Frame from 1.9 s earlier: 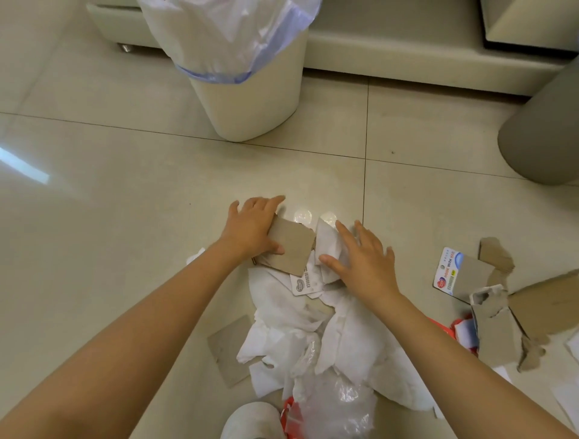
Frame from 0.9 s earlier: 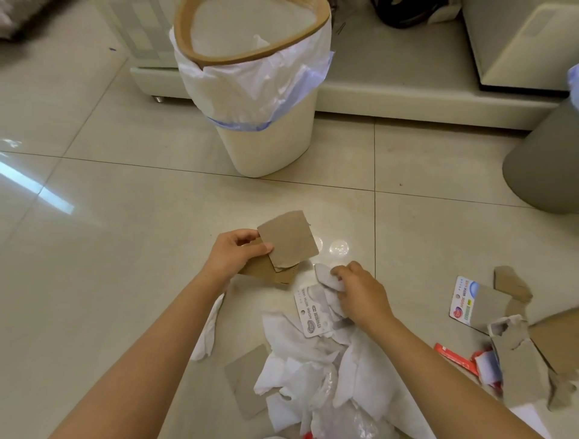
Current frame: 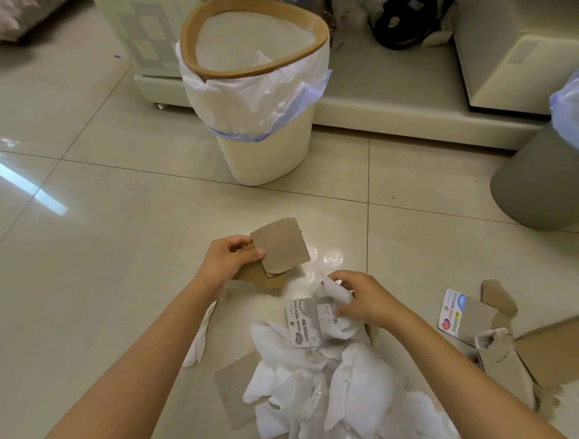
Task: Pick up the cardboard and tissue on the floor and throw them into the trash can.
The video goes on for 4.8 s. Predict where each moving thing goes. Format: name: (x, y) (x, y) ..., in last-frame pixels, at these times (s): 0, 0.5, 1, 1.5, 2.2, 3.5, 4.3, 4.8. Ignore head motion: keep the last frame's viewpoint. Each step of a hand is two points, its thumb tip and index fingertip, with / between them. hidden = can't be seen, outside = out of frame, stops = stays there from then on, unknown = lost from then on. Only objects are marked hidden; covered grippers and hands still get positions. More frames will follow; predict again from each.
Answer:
flat brown cardboard pieces: (277, 252) (257, 160) outside hidden hidden hidden hidden hidden
tissue bunched with a printed card: (322, 317) (339, 189) outside (253, 48) hidden hidden hidden hidden
soft white tissue: (360, 385) (360, 385) (360, 385) (360, 385) (360, 385) (375, 320) (371, 316) (337, 157)
clear plastic bag: outside outside outside outside outside outside (368, 414) hidden
left hand: (266, 250)/(263, 242) (243, 164)/(238, 155) outside (242, 33)/(218, 16) (312, 216)/(312, 185) (350, 294)/(348, 289) (338, 298)/(348, 293) (296, 176)/(302, 170)
right hand: (336, 311)/(321, 287) (352, 192)/(360, 144) outside (251, 7)/outside (345, 219)/(342, 189) (385, 412)/(394, 354) (408, 425)/(392, 394) (379, 215)/(362, 206)

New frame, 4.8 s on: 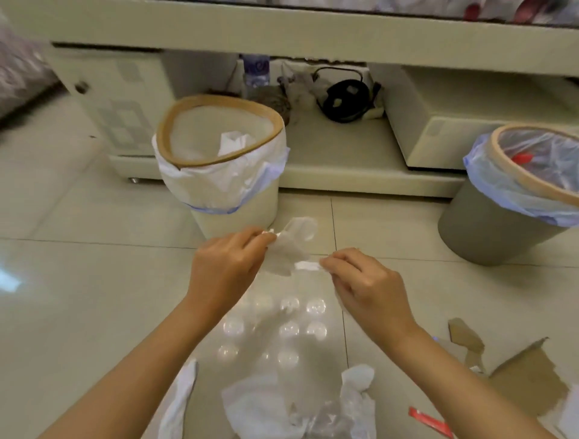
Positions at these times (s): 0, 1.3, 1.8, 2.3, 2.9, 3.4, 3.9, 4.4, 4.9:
clear plastic bag: hidden outside outside (408, 390) (395, 387) (322, 276) (202, 58) (207, 122) hidden
torn grey carton with red strip: (477, 404) (477, 404) (477, 404) (475, 396) (449, 374) (377, 272) (257, 70) (226, 116) hidden
left hand: (264, 244)/(269, 238) (310, 300)/(308, 267) (365, 425)/(373, 375) (390, 355)/(401, 342) (369, 359)/(386, 345) (306, 271)/(311, 247) (198, 71)/(205, 40) (226, 140)/(232, 127) (246, 153)/(249, 144)
right hand: (340, 272)/(325, 265) (353, 320)/(352, 295) outside/(439, 412) outside/(471, 396) (458, 400)/(456, 387) (393, 288)/(386, 270) (271, 85)/(263, 69) (234, 120)/(232, 120) (278, 163)/(271, 142)

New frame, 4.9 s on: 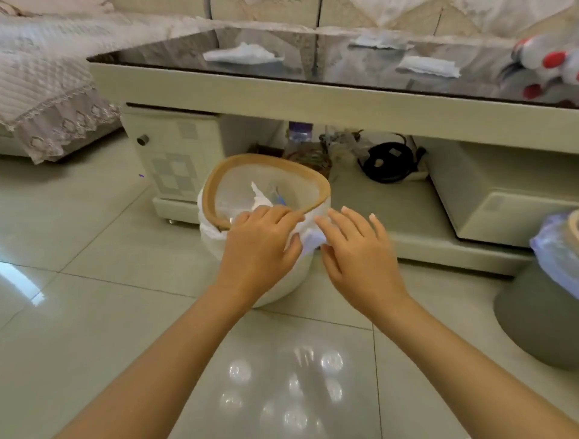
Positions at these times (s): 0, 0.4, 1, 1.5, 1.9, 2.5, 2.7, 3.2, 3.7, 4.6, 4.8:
cardboard with colourful label: hidden hidden outside outside outside outside (463, 391) (295, 246) hidden hidden hidden
large brown cardboard piece: outside outside outside outside outside outside outside (354, 258) (271, 200) hidden hidden
left hand: (295, 231)/(299, 219) outside/(433, 434) outside outside outside (484, 436)/(481, 407) (437, 382)/(433, 355) (281, 246)/(267, 219) (266, 198)/(235, 171) outside outside
right hand: (328, 243)/(322, 219) outside/(466, 438) outside outside outside outside outside (368, 240)/(382, 225) (290, 177)/(305, 165) outside outside

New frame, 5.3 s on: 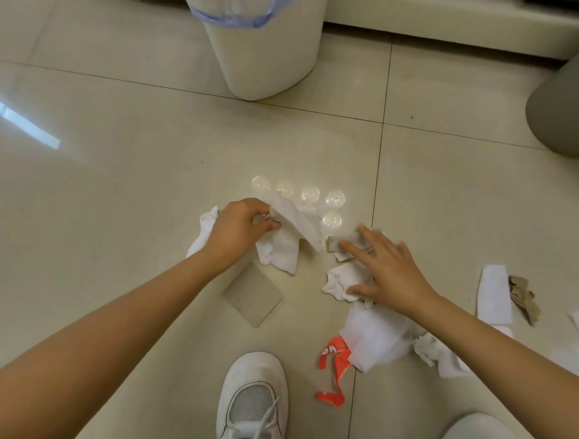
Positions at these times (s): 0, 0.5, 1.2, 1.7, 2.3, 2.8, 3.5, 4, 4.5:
bunch of white tissues: (286, 231) (286, 224) outside outside outside hidden hidden hidden hidden
crumpled white tissue: (345, 280) (330, 257) outside outside hidden hidden hidden hidden hidden
twisted white tissue: (204, 230) (204, 230) hidden hidden hidden hidden hidden (289, 244) (299, 248)
grey cardboard square: (252, 294) (252, 294) (252, 294) (252, 294) (252, 294) (252, 294) (244, 288) (315, 245) (316, 248)
left hand: (278, 220)/(275, 223) (273, 217)/(279, 213) outside outside outside (256, 221)/(253, 193) (215, 241)/(217, 209) (291, 233)/(284, 196) (301, 242)/(296, 234)
right hand: (347, 288)/(342, 239) (349, 262)/(333, 247) outside outside outside (276, 232)/(271, 207) (259, 295)/(244, 258) (322, 239)/(337, 215) (312, 248)/(332, 220)

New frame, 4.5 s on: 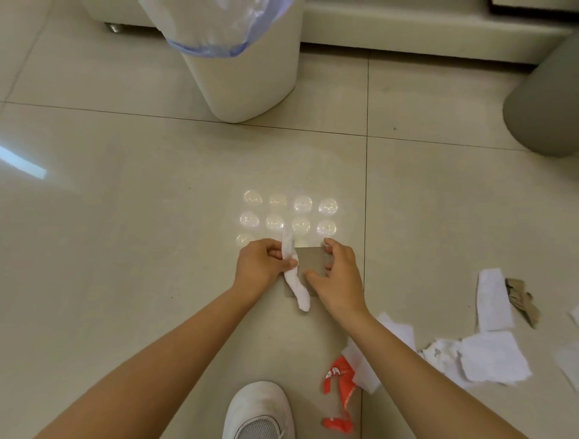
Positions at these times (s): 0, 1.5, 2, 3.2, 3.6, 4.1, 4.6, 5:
twisted white tissue: (294, 269) (396, 299) (488, 287) outside hidden hidden hidden hidden
grey cardboard square: (310, 267) (392, 266) (476, 252) hidden hidden hidden hidden hidden
red wrapper with white tissue: (355, 371) (436, 322) (532, 305) outside outside hidden hidden hidden
tissue strip with cardboard scrap: (502, 300) (502, 300) (516, 287) outside outside hidden hidden hidden
left hand: (295, 261)/(290, 253) (372, 268)/(375, 275) (450, 252)/(451, 261) outside outside outside (445, 205)/(459, 172) (455, 353)/(517, 313)
right hand: (307, 268)/(325, 236) (415, 325)/(404, 307) (490, 299)/(513, 290) outside outside outside (511, 233)/(516, 197) (578, 366)/(574, 335)

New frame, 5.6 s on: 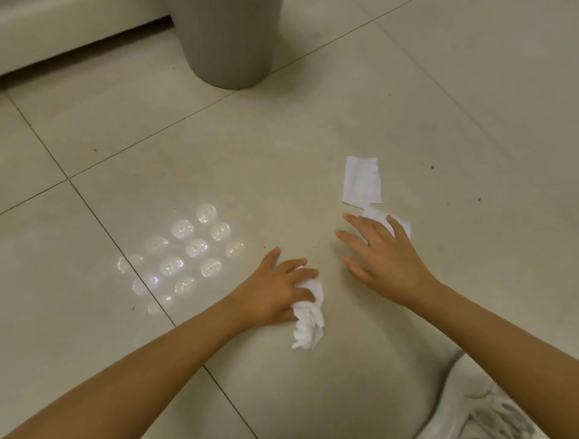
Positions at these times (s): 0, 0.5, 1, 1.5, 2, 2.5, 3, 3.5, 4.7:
small pile of white tissues: (308, 312) (317, 257) (315, 259) (304, 287) (301, 319) (293, 299) (108, 216) hidden hidden
pair of flat white tissue sheets: (369, 195) (369, 195) (370, 211) (345, 219) (307, 223) (264, 216) (118, 166) hidden hidden
left hand: (302, 316)/(307, 303) (312, 279)/(326, 221) (332, 279)/(320, 265) (316, 319)/(310, 281) (323, 346)/(304, 309) (287, 334)/(292, 312) (120, 257)/(109, 219) unknown
right hand: (350, 259)/(346, 240) (378, 245)/(361, 200) (371, 232)/(349, 202) (354, 241)/(344, 231) (327, 234)/(313, 227) (293, 216)/(273, 215) (167, 156)/(123, 163) unknown

